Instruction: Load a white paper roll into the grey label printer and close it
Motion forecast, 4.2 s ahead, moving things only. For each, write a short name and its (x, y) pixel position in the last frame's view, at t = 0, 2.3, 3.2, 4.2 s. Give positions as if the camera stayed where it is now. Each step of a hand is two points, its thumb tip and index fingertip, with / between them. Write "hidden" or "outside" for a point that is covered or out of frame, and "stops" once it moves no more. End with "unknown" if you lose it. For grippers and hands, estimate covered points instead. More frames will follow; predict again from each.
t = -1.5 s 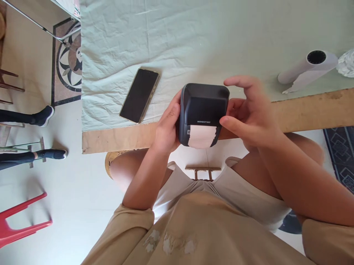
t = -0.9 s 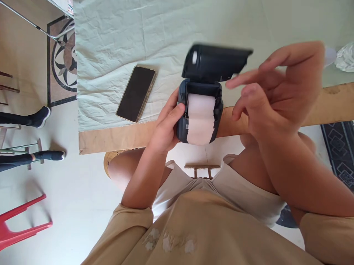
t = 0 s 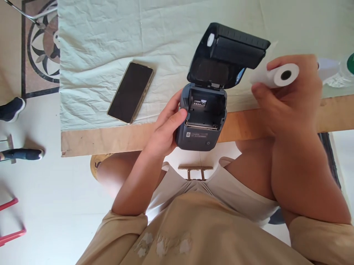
white paper roll with narrow core: (277, 77) hidden hidden (253, 80)
white paper roll with wide core: (329, 69) (230, 101) (203, 126) hidden
left hand: (181, 108)/(193, 92) (178, 106)/(194, 94) (191, 135)/(188, 90) (165, 109)/(192, 99)
right hand: (250, 89)/(254, 69) (206, 119)/(215, 92) (243, 105)/(297, 32) (209, 123)/(218, 85)

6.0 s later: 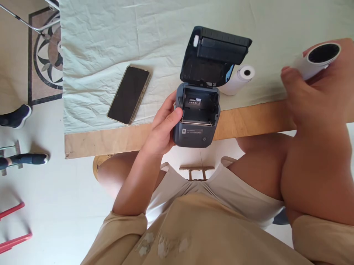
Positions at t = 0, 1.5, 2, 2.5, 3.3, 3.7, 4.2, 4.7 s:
white paper roll with narrow core: (239, 79) (238, 91) (253, 86) (212, 99) (196, 119) hidden hidden hidden
white paper roll with wide core: (314, 62) (293, 73) stops
left hand: (175, 106)/(188, 94) (172, 106)/(186, 93) (175, 107)/(187, 92) (174, 104)/(186, 94) (187, 139)/(183, 92) (189, 140)/(176, 86) (181, 127)/(186, 97) (166, 103)/(183, 104)
right hand: (278, 78)/(291, 57) (238, 98)/(239, 70) (251, 86)/(243, 70) (209, 105)/(203, 83) (226, 113)/(217, 97) (206, 117)/(208, 110) (202, 127)/(202, 87) (206, 125)/(208, 92)

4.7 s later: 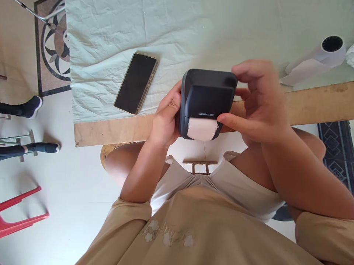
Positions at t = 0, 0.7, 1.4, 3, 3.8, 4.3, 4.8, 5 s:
white paper roll with narrow core: hidden (207, 98) hidden (257, 63) stops
white paper roll with wide core: (318, 57) hidden hidden hidden (210, 104) (210, 108) (209, 112) (208, 114)
left hand: (175, 89)/(193, 91) (187, 95)/(200, 84) (185, 97)/(197, 83) (184, 90)/(198, 86) (201, 116)/(196, 83) (203, 92)/(203, 85) (176, 80)/(195, 91) (179, 80)/(192, 93)
right hand: (216, 115)/(221, 77) (262, 58)/(255, 69) unknown

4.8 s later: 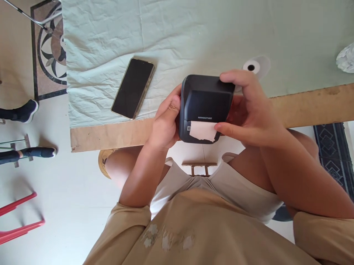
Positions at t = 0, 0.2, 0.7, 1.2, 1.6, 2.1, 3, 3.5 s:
white paper roll with narrow core: (250, 69) (250, 69) (250, 69) (250, 69) (250, 69) (251, 70) (263, 78) (230, 94)
white paper roll with wide core: (205, 119) (205, 121) (211, 110) outside (317, 65) stops
left hand: (172, 87)/(191, 97) (175, 88)/(189, 99) (191, 100)/(201, 84) (183, 94)/(197, 87) (185, 92)/(198, 87) (186, 94)/(198, 90) (185, 91)/(199, 90) (187, 96)/(197, 90)
right hand: (210, 129)/(215, 81) (212, 115)/(230, 80) (208, 113)/(202, 91) outside (297, 72)/(340, 22) (239, 81)/(256, 43) (271, 69)/(264, 57) (207, 108)/(225, 97)

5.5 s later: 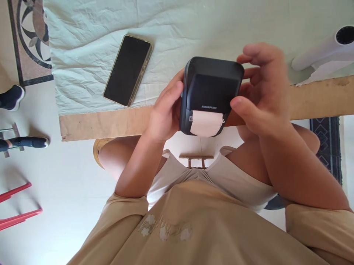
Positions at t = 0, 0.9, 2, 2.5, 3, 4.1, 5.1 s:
white paper roll with narrow core: hidden (217, 97) (266, 65) stops
white paper roll with wide core: (326, 50) (326, 50) (326, 50) hidden hidden (216, 88) (213, 100)
left hand: (182, 72)/(202, 78) (200, 70)/(207, 66) (199, 71)/(202, 69) (197, 73)/(202, 68) (197, 69)/(201, 68) (186, 83)/(200, 67) (194, 131)/(196, 70)

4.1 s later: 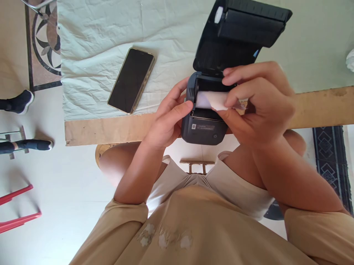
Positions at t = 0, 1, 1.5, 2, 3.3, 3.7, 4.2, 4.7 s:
grey label printer: (206, 107) (210, 109) (211, 107) (212, 109) (211, 105) (211, 106) (212, 116) (213, 111)
white paper roll with wide core: (213, 101) (212, 111) hidden hidden hidden (215, 103) (229, 116) hidden
left hand: (186, 95)/(199, 79) (194, 139)/(196, 82) (202, 132)/(200, 83) (199, 114)/(199, 90) (167, 82)/(192, 91) (193, 104)/(205, 83) (202, 113)/(216, 91) (196, 98)/(207, 84)

